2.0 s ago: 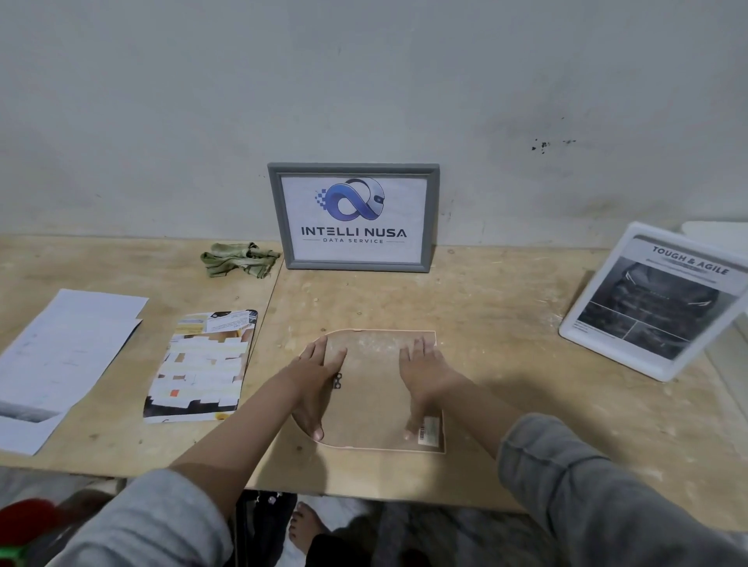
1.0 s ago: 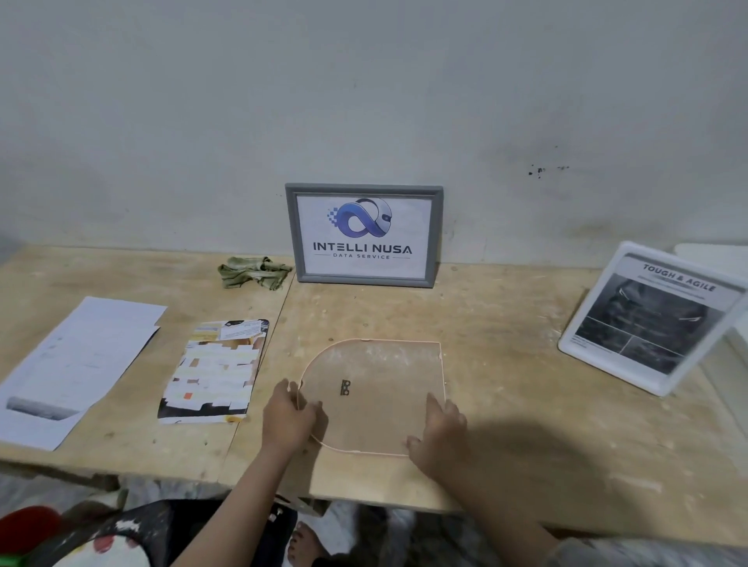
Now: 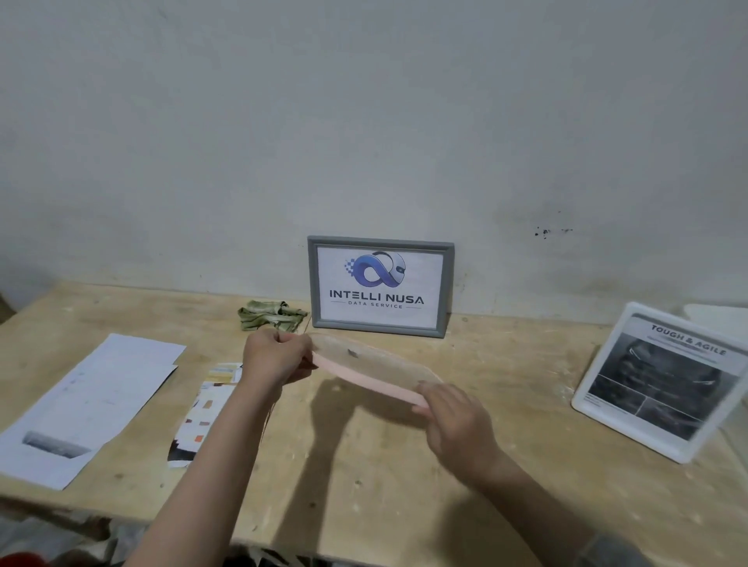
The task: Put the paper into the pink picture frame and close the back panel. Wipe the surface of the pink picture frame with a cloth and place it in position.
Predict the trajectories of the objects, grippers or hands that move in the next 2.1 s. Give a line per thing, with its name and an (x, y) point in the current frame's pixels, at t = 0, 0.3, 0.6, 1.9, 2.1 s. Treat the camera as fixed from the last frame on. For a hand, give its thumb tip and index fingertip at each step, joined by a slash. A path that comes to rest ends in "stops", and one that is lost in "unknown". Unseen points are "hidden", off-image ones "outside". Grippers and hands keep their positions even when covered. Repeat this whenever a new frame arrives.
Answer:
pink arched picture frame: (372, 369) (337, 339) (289, 341) (193, 341) (211, 328)
green cloth: (271, 316) (271, 316) hidden (241, 265) (208, 281)
left hand: (307, 346)/(309, 348) (262, 317)/(267, 330) (233, 360)/(241, 369) (139, 349)/(150, 358) (155, 333)/(162, 345)
right hand: (421, 396)/(416, 385) (391, 341)/(385, 356) (342, 328)/(327, 342) (250, 272)/(248, 268) (245, 285)/(219, 264)

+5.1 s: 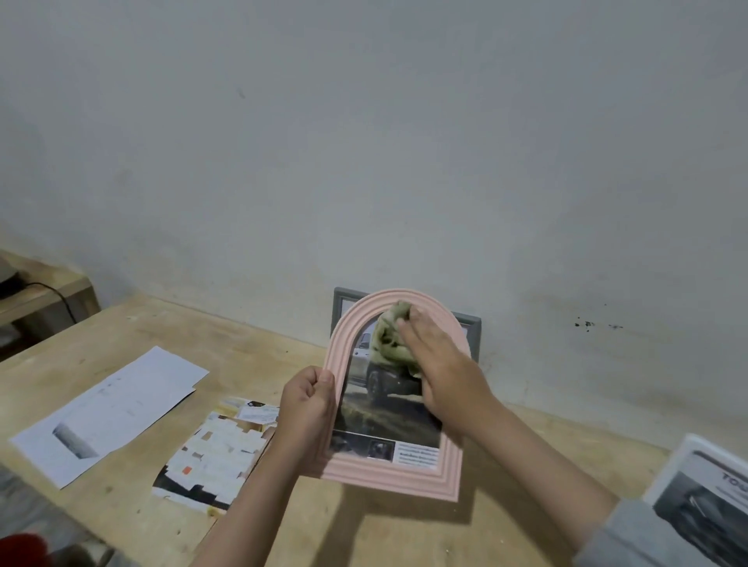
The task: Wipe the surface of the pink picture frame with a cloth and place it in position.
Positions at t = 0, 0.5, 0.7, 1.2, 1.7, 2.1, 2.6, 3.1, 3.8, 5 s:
pink arched picture frame: (392, 395) (381, 395) (396, 396) (403, 393) (401, 404) (406, 391) (404, 413) (397, 396) (347, 357) (345, 362)
green cloth: (394, 338) (375, 482) (402, 376) (374, 424) (398, 411) (381, 381) (381, 370) (415, 313) (419, 411) (360, 464)
left hand: (328, 371)/(327, 397) (318, 376)/(322, 401) (329, 376)/(333, 401) (336, 376)/(340, 402) (337, 375)/(343, 402) (341, 376)/(353, 391) (347, 382)/(348, 406) (335, 380)/(334, 408) (287, 366)/(295, 386) (301, 380)/(306, 395)
right hand: (437, 370)/(403, 321) (405, 473)/(365, 457) (438, 389)/(403, 353) (407, 447)/(359, 399) (417, 402)/(386, 386) (417, 411)/(374, 372) (421, 377)/(383, 344) (449, 343)/(427, 292) (459, 476)/(429, 418) (371, 453)/(351, 433)

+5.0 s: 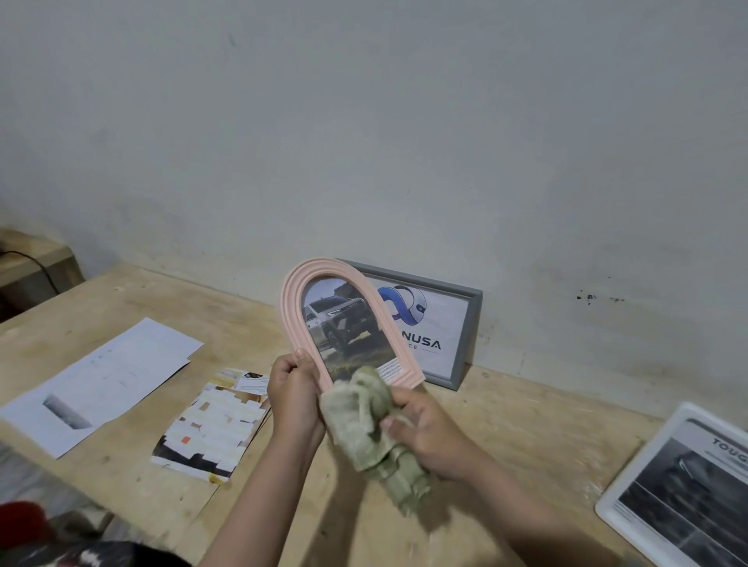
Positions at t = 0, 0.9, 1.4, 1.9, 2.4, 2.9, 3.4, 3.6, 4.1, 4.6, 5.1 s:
pink arched picture frame: (349, 333) (372, 378) (352, 376) (272, 379) (153, 343) (170, 328) (240, 317) (324, 322) (521, 354) (540, 359) (536, 359)
green cloth: (369, 433) (321, 386) (308, 427) (275, 485) (256, 330) (285, 325) (289, 327) stops
left hand: (304, 351)/(310, 366) (292, 352)/(341, 364) (291, 365)/(298, 379) (204, 384)/(218, 396) (94, 370)/(90, 370) (103, 338)/(114, 347) (188, 313)/(189, 331) (275, 308)/(275, 327) (488, 336)/(473, 328) (519, 357)/(492, 337) (506, 380)/(482, 362)
right hand: (378, 422)/(358, 403) (350, 408)/(322, 377) (343, 444)/(306, 411) (311, 467)/(275, 469) (259, 334)/(257, 336) (281, 338)/(275, 326) (273, 319)/(288, 306) (346, 341)/(370, 319) (541, 379)/(573, 365) (550, 383)/(609, 373) (552, 405)/(602, 397)

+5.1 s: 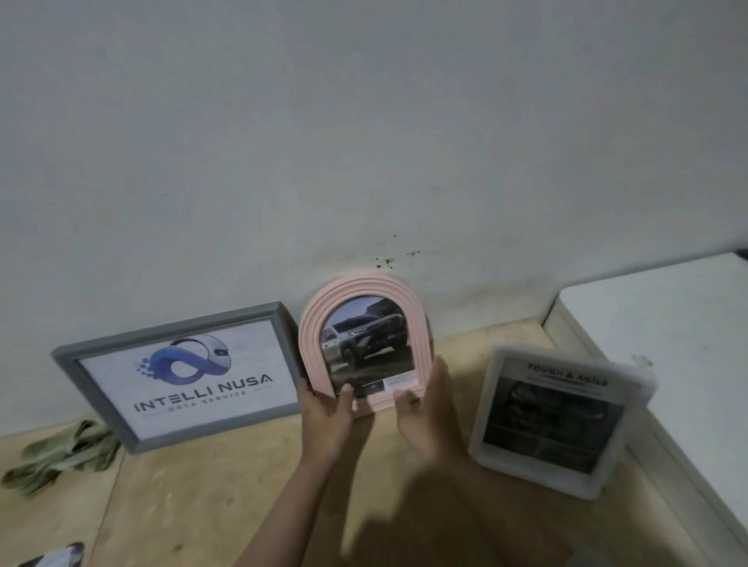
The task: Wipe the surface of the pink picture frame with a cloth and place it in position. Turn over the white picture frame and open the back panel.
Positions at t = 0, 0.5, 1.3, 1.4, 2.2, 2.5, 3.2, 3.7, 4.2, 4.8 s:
white picture frame: (557, 421) (557, 421) (517, 423) (503, 436) outside outside outside stops
dark car brochure print: (557, 419) (557, 419) (517, 423) hidden hidden hidden hidden hidden hidden hidden
left hand: (348, 385)/(319, 374) (416, 417)/(385, 403) (480, 384)/(490, 399) (438, 385)/(465, 403) outside outside outside outside outside outside
right hand: (398, 389)/(438, 353) (546, 465)/(588, 440) (608, 484)/(605, 470) (586, 501)/(576, 477) outside outside outside/(248, 555) outside/(239, 549) outside/(237, 544) outside/(230, 566)

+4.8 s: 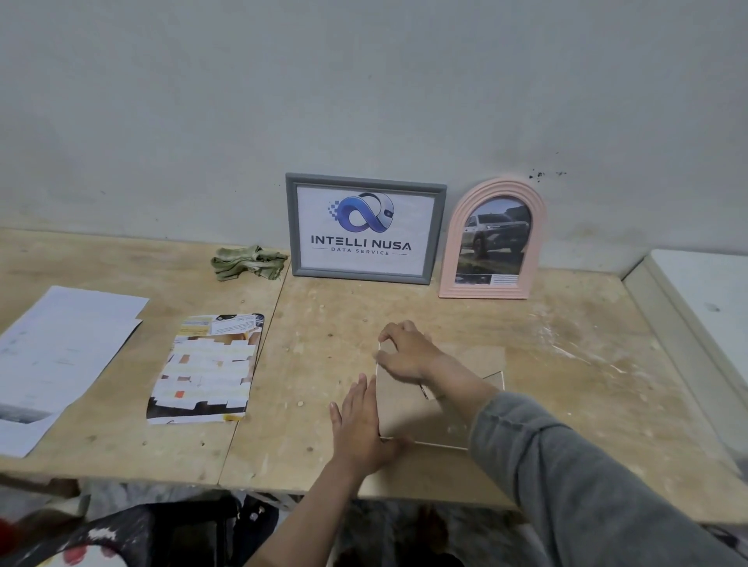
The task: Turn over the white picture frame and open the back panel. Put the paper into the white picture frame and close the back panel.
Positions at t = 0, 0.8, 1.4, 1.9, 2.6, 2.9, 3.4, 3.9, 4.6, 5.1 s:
brown back panel with stand: (441, 394) (436, 392) (434, 390) (437, 370) (587, 416) (582, 419) (599, 423) stops
dark car brochure print: hidden hidden hidden (433, 401) (433, 401) (433, 401) (433, 401) (433, 401) (433, 392) (402, 370)
left hand: (413, 434)/(370, 372) (418, 433)/(378, 392) (419, 415)/(374, 385) (384, 377)/(393, 376) (572, 454)/(549, 425) (575, 468)/(557, 441) (435, 383)/(423, 374) (413, 385)/(397, 361) (414, 384)/(389, 355) (338, 378)/(339, 373)
right hand: (378, 354)/(380, 346) (480, 414)/(490, 407) (466, 407)/(486, 405) (485, 389)/(494, 392) (649, 437)/(665, 425) (632, 455)/(645, 432) (511, 399)/(504, 379) (460, 395)/(475, 363) (488, 387)/(487, 386) (456, 357)/(449, 352)

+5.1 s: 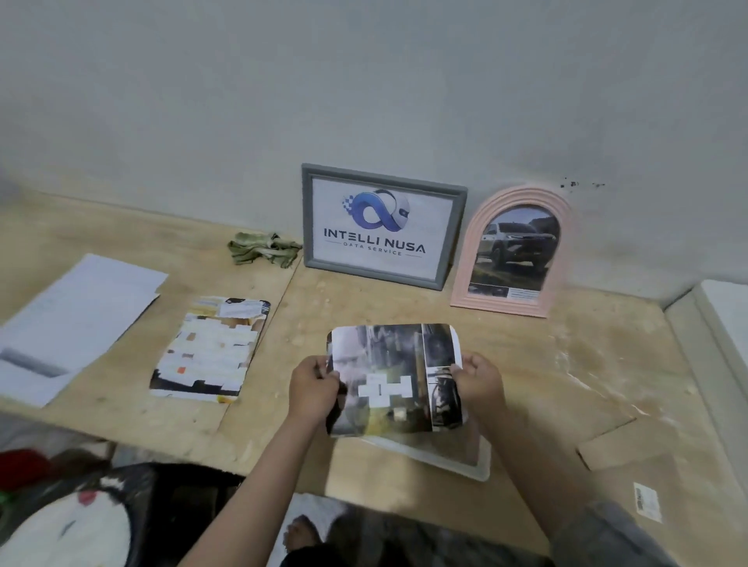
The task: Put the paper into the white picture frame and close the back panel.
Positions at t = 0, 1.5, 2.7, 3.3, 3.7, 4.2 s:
dark car brochure print: (394, 379) (60, 322) (83, 326) stops
paper with white patches: (212, 348) (212, 348) (225, 342) (359, 370) (418, 406) (416, 405)
left hand: (330, 377)/(331, 373) (74, 353)/(48, 357) (171, 360)/(161, 353) (317, 338)/(317, 322) (393, 386)/(396, 356) (392, 414)/(397, 355)
right hand: (454, 373)/(447, 367) (139, 301)/(141, 278) (235, 288)/(241, 283) (402, 340)/(407, 331) (450, 413)/(468, 398) (444, 416)/(473, 391)

